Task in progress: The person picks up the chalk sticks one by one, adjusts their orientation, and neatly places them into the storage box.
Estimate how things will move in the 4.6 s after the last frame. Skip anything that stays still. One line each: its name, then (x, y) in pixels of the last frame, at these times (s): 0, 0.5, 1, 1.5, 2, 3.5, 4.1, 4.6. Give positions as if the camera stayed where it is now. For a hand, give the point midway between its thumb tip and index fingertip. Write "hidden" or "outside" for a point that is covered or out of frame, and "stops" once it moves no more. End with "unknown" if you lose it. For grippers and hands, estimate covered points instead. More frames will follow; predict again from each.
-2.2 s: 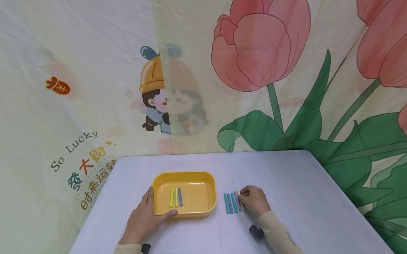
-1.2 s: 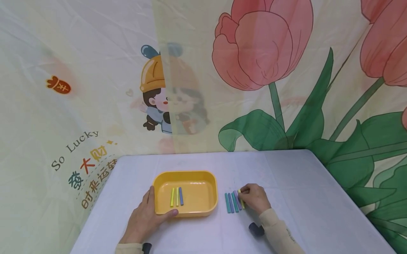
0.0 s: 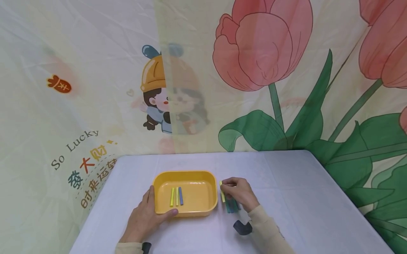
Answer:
yellow chalk stick: (223, 192) (214, 186) (202, 184) (195, 184) (189, 188) (184, 197) stops
right hand: (220, 187) (212, 180) (199, 179) (192, 180) (187, 184) (180, 193) (183, 193) (189, 189)

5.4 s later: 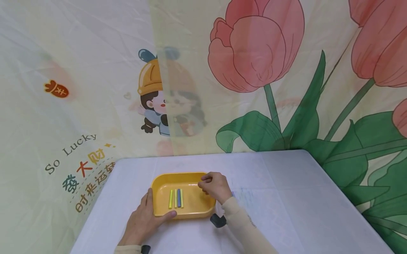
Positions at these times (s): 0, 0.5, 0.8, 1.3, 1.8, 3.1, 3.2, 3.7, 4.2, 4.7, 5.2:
purple chalk stick: (236, 201) (236, 201) (236, 201) (236, 201) (236, 201) (234, 199) (234, 199) (234, 198) (232, 197) (227, 194) (221, 193)
right hand: (199, 184) (211, 180) (220, 180) (234, 192) (236, 198) (232, 196) (232, 195) (232, 196) (230, 194) (225, 191) (218, 189)

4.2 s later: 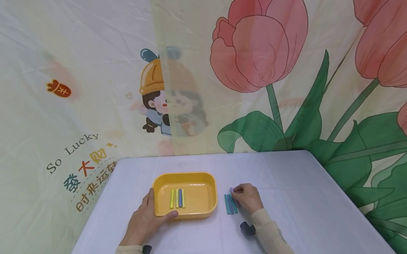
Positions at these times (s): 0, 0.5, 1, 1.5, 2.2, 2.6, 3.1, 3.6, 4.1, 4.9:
purple chalk stick: (234, 198) (229, 195) (222, 193) (213, 189) (199, 187) (194, 184) (191, 187) (187, 193) (186, 197) (186, 198)
right hand: (232, 194) (226, 192) (219, 189) (210, 185) (197, 182) (192, 180) (188, 184) (184, 190) (183, 194) (182, 195)

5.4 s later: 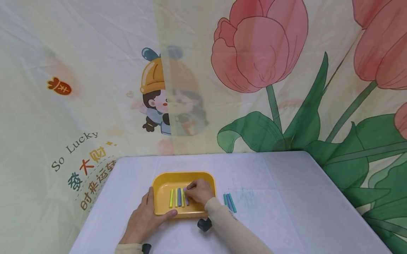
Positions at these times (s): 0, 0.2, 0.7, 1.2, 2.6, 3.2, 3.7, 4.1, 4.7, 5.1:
right hand: (183, 193) (184, 191) (189, 191) (200, 189) (230, 198) stops

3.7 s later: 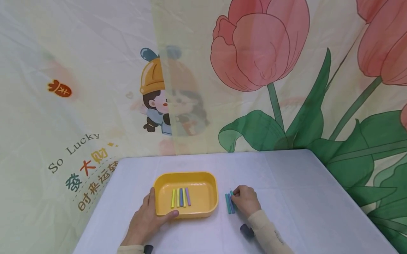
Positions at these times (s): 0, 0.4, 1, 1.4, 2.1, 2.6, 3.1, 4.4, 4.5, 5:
teal chalk stick: (234, 201) (234, 200) (234, 200) (233, 200) (225, 194) (215, 188) (205, 184) (191, 194) (191, 195) (188, 197)
right hand: (232, 198) (232, 197) (232, 197) (231, 197) (222, 190) (213, 184) (202, 181) (188, 192) (188, 193) (185, 194)

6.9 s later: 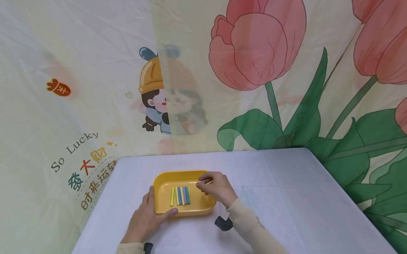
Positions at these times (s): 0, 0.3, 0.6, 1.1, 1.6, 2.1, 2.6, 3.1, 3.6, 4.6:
blue chalk stick: (229, 201) (229, 201) (229, 201) (229, 201) (230, 202) (229, 201) (229, 201) (229, 201) (228, 200) (225, 194)
right hand: (196, 184) (210, 182) (223, 186) (228, 197) (228, 197) (227, 197) (226, 196) (226, 196) (226, 195) (223, 187)

